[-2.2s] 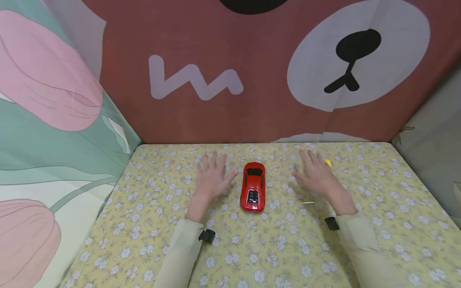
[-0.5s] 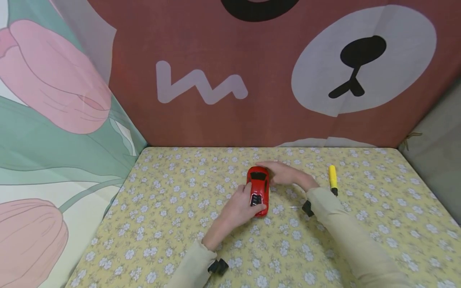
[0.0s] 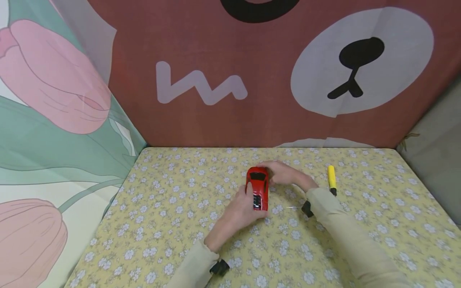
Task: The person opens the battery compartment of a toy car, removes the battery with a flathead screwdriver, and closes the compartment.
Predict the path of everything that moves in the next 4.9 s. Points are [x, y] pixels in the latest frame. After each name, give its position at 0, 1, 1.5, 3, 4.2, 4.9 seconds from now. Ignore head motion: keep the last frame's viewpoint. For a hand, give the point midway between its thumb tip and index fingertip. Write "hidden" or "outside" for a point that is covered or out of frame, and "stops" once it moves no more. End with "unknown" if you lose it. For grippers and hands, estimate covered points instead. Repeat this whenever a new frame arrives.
red toy car: [258, 190] [263, 187] [265, 187] [262, 182] [260, 175] [260, 175]
black battery cover: hidden hidden hidden [271, 188] [267, 204] [267, 204]
left hand: [262, 198] [262, 196] [258, 194] [259, 186] [245, 167] [243, 162]
right hand: [265, 176] [273, 177] [279, 181] [283, 172] [279, 168] [279, 167]

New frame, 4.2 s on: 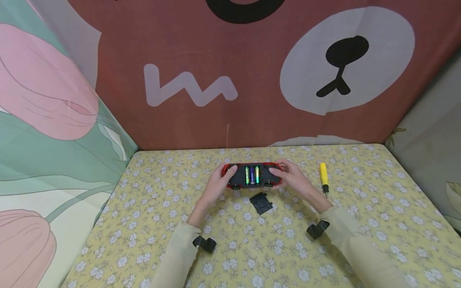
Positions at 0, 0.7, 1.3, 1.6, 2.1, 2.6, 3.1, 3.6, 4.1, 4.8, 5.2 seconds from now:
right hand: [272, 168] [272, 167] [273, 166] [272, 166] [272, 165] [274, 165] [296, 159] [326, 162] [328, 167] [327, 175] [326, 172]

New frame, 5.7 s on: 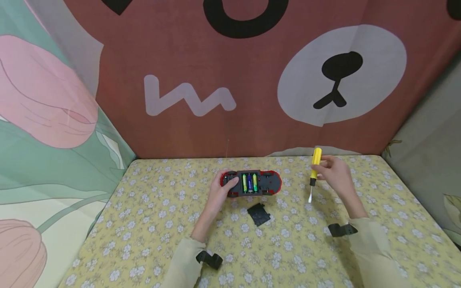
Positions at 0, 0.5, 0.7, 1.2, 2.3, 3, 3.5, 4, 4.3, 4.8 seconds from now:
yellow-handled screwdriver: [315, 171] [315, 162] [307, 158] [282, 159] [263, 163] [261, 162] [261, 163] [266, 161] [270, 159] [273, 159]
right hand: [317, 161] [311, 151] [308, 148] [286, 151] [269, 155] [262, 159] [263, 158] [270, 153] [276, 150] [276, 151]

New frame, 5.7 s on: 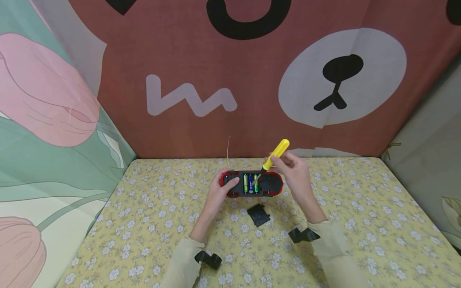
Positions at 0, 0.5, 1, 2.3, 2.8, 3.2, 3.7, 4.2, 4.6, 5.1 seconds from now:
yellow-handled screwdriver: [272, 159] [268, 162] [264, 166] [259, 178] [257, 197] [254, 208] [250, 211] [259, 181] [256, 203] [267, 173]
right hand: [272, 156] [267, 160] [262, 166] [258, 182] [254, 201] [251, 213] [248, 213] [257, 185] [254, 206] [264, 176]

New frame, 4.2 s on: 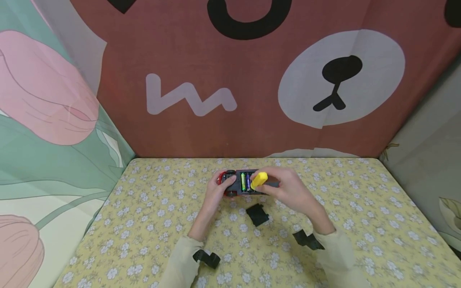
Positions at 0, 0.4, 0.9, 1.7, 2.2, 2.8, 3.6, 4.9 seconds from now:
yellow-handled screwdriver: [258, 181] [255, 203] [266, 172] [274, 162] [274, 162] [273, 163] [274, 161] [282, 157]
right hand: [256, 185] [253, 205] [263, 176] [274, 160] [274, 160] [273, 160] [273, 159] [285, 150]

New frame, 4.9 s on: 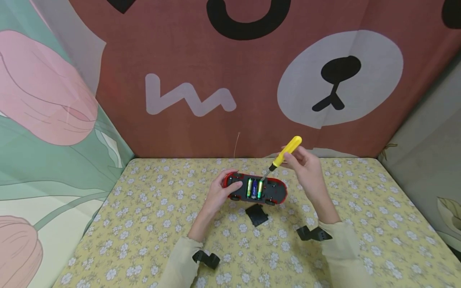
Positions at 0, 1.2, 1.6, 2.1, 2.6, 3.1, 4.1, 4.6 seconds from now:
yellow-handled screwdriver: [282, 157] [301, 160] [309, 165] [317, 174] [320, 181] [319, 190] [318, 197] [318, 197]
right hand: [284, 151] [307, 150] [315, 155] [321, 163] [325, 171] [323, 180] [322, 186] [321, 189]

